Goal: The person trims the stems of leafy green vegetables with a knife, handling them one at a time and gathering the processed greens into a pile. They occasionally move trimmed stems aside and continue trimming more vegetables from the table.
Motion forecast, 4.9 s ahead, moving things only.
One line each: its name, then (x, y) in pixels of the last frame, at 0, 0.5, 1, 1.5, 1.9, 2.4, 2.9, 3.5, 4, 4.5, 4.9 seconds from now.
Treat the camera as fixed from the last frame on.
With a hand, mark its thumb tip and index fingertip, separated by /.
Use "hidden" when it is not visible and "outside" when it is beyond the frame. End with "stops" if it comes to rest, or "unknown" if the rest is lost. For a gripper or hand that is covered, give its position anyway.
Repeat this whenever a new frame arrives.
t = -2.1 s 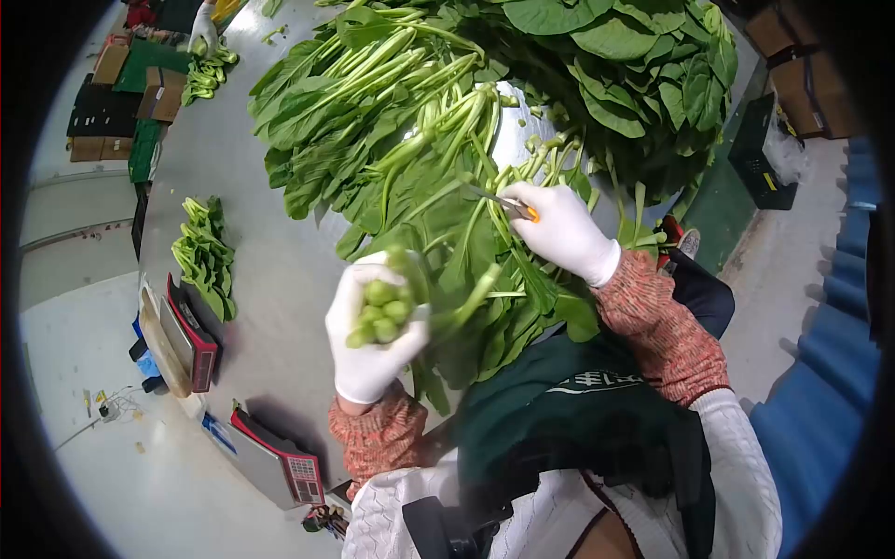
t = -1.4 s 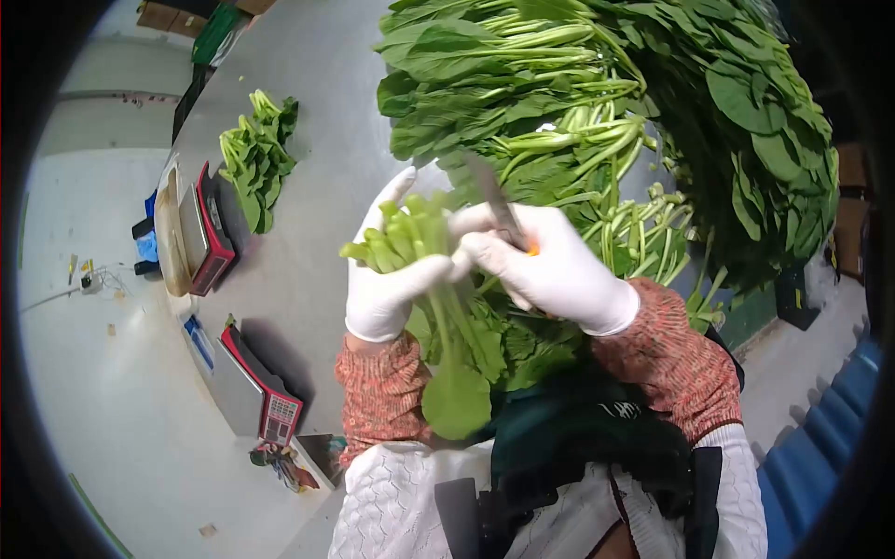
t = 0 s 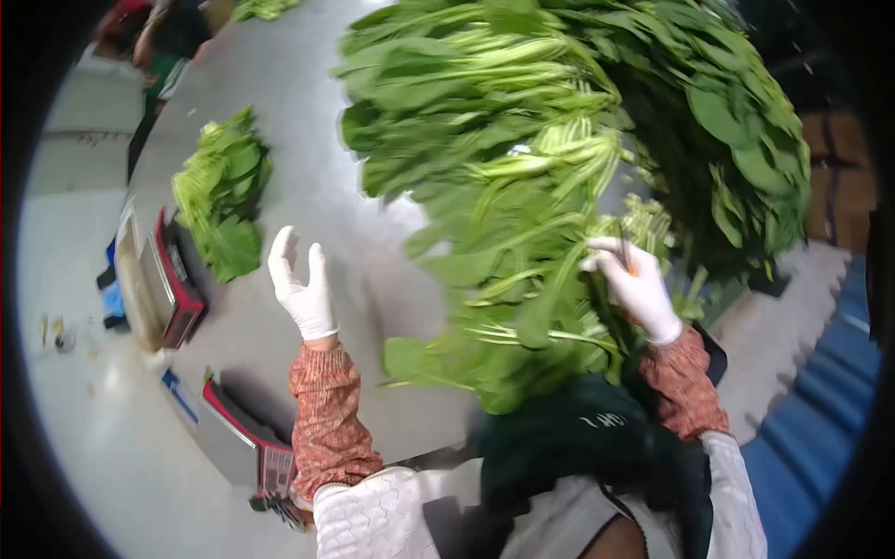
knife with orange handle: (626, 260) (666, 289) (652, 181) (718, 270) (667, 312) (670, 303) (625, 161) (724, 226) (756, 261) (679, 330) (646, 294)
bunch of leafy greens: hidden (542, 189) (572, 375) (670, 268) (645, 310) (632, 303) (590, 320) (615, 320) (538, 349) (592, 326) (582, 334)
leafy green stalk: hidden hidden hidden hidden (658, 198) (658, 198) (593, 178) (684, 234) (693, 245) (652, 360) (621, 375)
left hand: (315, 248)/(288, 229) (528, 174)/(529, 152) (590, 368)/(592, 339) (649, 302)/(696, 260) (633, 309)/(657, 284) (624, 323)/(636, 272) (567, 333)/(589, 265) (632, 307)/(638, 276) (581, 283)/(588, 257) (630, 337)/(625, 303) (615, 346)/(615, 324)
right hand: (601, 257)/(591, 244) (649, 288)/(641, 272) (641, 182)/(635, 169) (687, 273)/(699, 245) (666, 306)/(673, 273) (656, 308)/(647, 279) (615, 159)/(613, 174) (697, 229)/(687, 223) (755, 227)/(735, 233) (661, 344)/(649, 340) (645, 295)/(637, 286)

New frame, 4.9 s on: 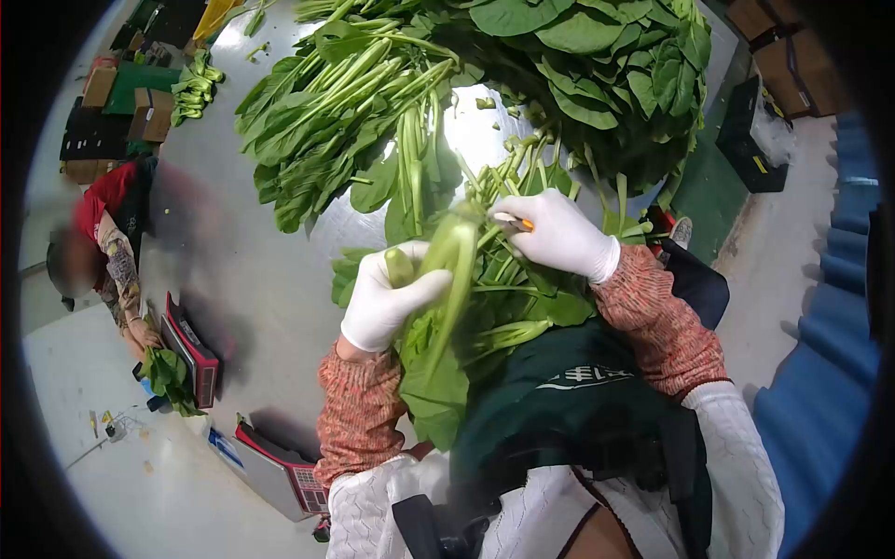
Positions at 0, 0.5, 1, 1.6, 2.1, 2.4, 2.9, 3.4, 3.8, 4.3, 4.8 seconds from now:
knife with orange handle: (513, 222) (545, 189) (482, 139) (456, 163) (439, 180) (430, 189) (506, 170) (525, 156) (509, 190) (529, 165) (503, 173)
bunch of leafy greens: (403, 279) (387, 276) (382, 293) (348, 322) (325, 293) (326, 247) (367, 250) (408, 256) (413, 251) (426, 250) (271, 278)
leafy green stalk: (442, 307) (459, 285) hidden hidden hidden hidden hidden hidden hidden hidden hidden
leafy green stalk: (411, 168) (411, 168) (411, 168) (413, 181) (404, 182) (385, 207) (400, 217) hidden hidden hidden hidden
left hand: (446, 282)/(449, 262) (419, 247)/(421, 249) (339, 232)/(365, 207) (259, 269)/(270, 264) (285, 237)/(288, 237) (357, 213)/(341, 188) (394, 228)/(376, 185) (415, 234)/(402, 193) (430, 231)/(418, 202) (452, 241)/(436, 159) (261, 250)/(242, 223)
right hand: (510, 224)/(499, 219) (505, 184)/(497, 199) (438, 147)/(444, 164) (420, 153)/(434, 148) (406, 142)/(421, 136) (409, 204)/(401, 192) (485, 174)/(464, 153) (525, 166)/(516, 142) (479, 212)/(466, 171) (487, 183)/(471, 148) (477, 197)/(468, 177)

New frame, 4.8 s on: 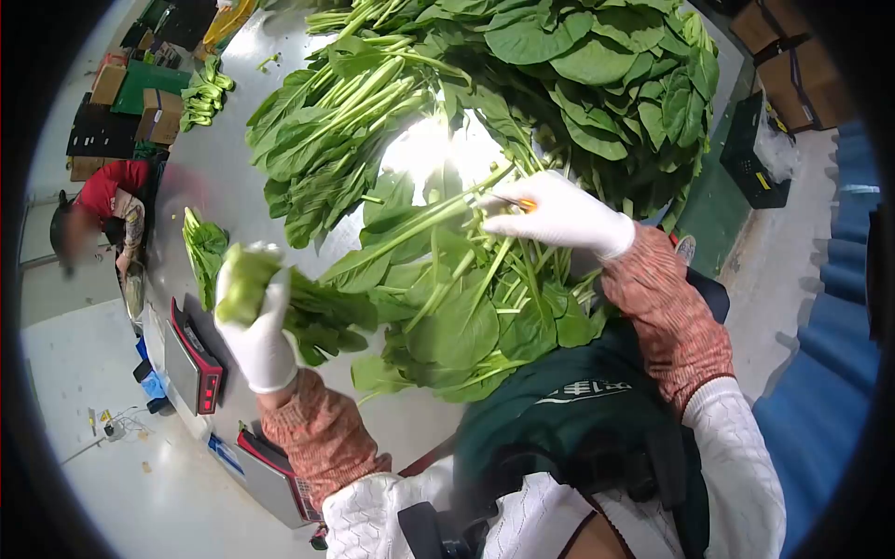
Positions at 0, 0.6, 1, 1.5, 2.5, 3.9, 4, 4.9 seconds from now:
knife with orange handle: (515, 203) (431, 119) (496, 118) (509, 227) (534, 224) (494, 222) (493, 224) (554, 212)
bunch of leafy greens: (287, 300) (304, 324) (287, 339) (432, 281) (381, 298) (235, 277) (216, 263) (218, 249)
leafy green stalk: (343, 161) (346, 149) (335, 185) (432, 266) hidden hidden hidden hidden
left hand: (278, 272)/(258, 245) (266, 291)/(246, 276) (281, 307)/(260, 296) (441, 278)/(424, 254) (399, 296)/(362, 247) (166, 250)/(169, 246) (148, 229)/(158, 225) (429, 175)/(416, 145)
right hand: (490, 226)/(480, 205) (429, 132)/(435, 129) (482, 124)/(482, 105) (468, 229)/(471, 207) (512, 229)/(494, 216) (471, 225)/(466, 226) (469, 217)/(465, 220) (532, 211)/(527, 209)

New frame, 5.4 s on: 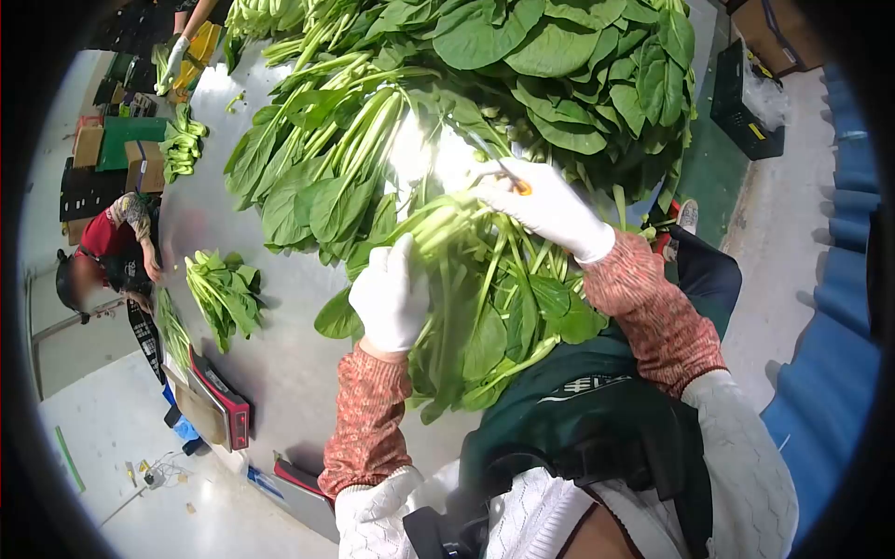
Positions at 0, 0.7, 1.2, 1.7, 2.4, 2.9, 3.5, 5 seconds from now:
knife with orange handle: (509, 177) (535, 240) (530, 237) (531, 214) (495, 220) (484, 215) (484, 334) (677, 236)
bunch of leafy greens: (427, 245) (453, 285) (452, 299) (437, 306) (294, 144) (298, 144) (356, 277) hidden
pile of long-stemmed greens: (322, 157) (322, 157) (322, 157) (322, 157) (322, 157) (342, 166) (400, 277) (425, 283)
heap of loose leaves and trimmings: (503, 307) (503, 307) (503, 307) (503, 307) (503, 307) (503, 307) (515, 276) (615, 275)
left hand: (413, 276)/(408, 236) (448, 291)/(430, 258) (451, 302)/(426, 245) (446, 310)/(421, 264) (288, 130)/(269, 116) (301, 136)/(294, 131) (361, 273)/(346, 256) (674, 333)/(671, 316)
right hand: (483, 195)/(477, 181) (500, 246)/(491, 227) (505, 246)/(491, 227) (511, 223)/(509, 207) (484, 222)/(482, 223) (481, 218)/(483, 219) (479, 338)/(456, 309) (662, 230)/(657, 211)

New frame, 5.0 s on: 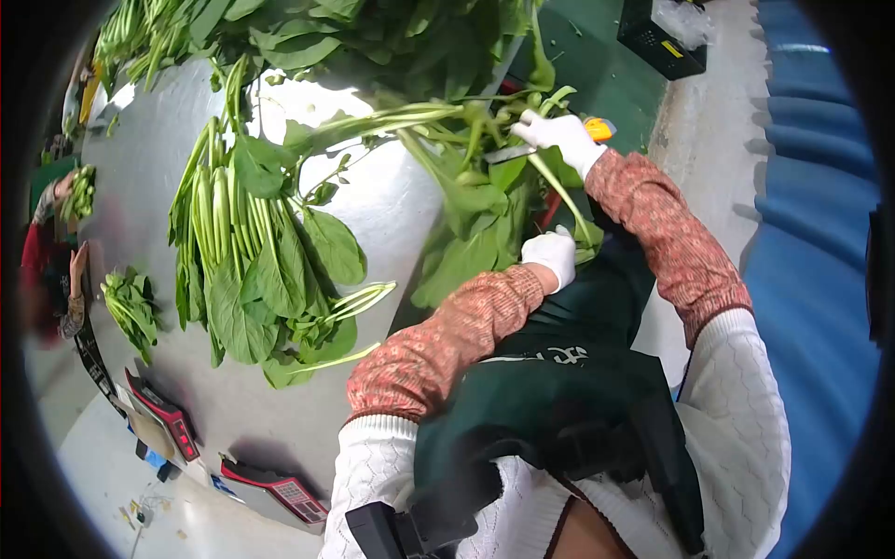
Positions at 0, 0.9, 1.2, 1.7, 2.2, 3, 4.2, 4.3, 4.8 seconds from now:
knife with orange handle: (545, 143) (493, 161) (426, 176) (508, 177) (335, 212) (371, 181) (317, 250) (311, 247) (322, 219)
bunch of leafy greens: hidden (257, 384) (213, 407) (225, 225) (216, 284) (217, 330) (250, 313) (255, 320) (279, 302)
heap of loose leaves and trimmings: (489, 203) (416, 212) stops
left hand: (562, 257)/(556, 237) (244, 344)/(234, 308) (202, 372)/(183, 343) (216, 215)/(199, 214) (201, 279)/(186, 251) (125, 282)/(138, 266) (250, 291)/(240, 273) (257, 296)/(249, 280) (280, 274)/(283, 247)
right hand: (521, 138)/(516, 119) (480, 171)/(470, 135) (403, 185)/(389, 155) (494, 178)/(499, 155) (351, 216)/(289, 183) (356, 195)/(351, 182) (305, 261)/(289, 251) (316, 243)/(281, 226) (283, 254)/(282, 223)

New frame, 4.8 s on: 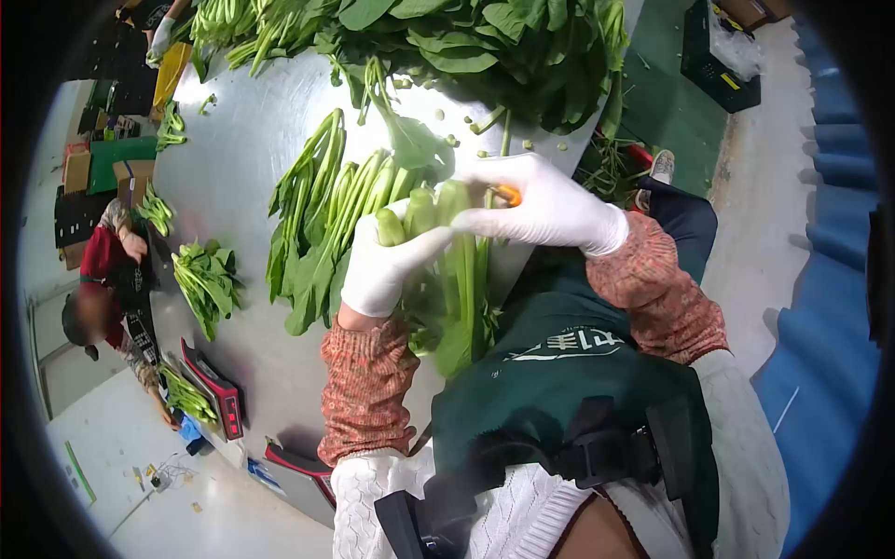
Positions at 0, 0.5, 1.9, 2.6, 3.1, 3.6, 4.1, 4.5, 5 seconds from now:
knife with orange handle: (498, 191) (614, 134) (400, 162) (475, 165) (497, 165) (497, 170) (379, 176) (433, 156) (394, 153)
bunch of leafy greens: (441, 259) (442, 198) (371, 246) (393, 237) (318, 266) (302, 308) (299, 308) (323, 315) (315, 308)
left hand: (447, 234)/(448, 214) (484, 168)/(454, 115) (365, 235)/(338, 207) (403, 226)/(382, 193) (323, 258)/(298, 214) (197, 320)/(190, 287) (265, 266)/(262, 226) (241, 273)/(245, 246) (251, 271)/(256, 245)
right hand: (462, 214)/(454, 192) (573, 152)/(570, 154) (409, 174)/(395, 155) (465, 173)/(460, 140) (488, 172)/(478, 158) (476, 174)/(464, 162) (349, 209)/(338, 195) (414, 179)/(393, 144) (370, 172)/(374, 175)

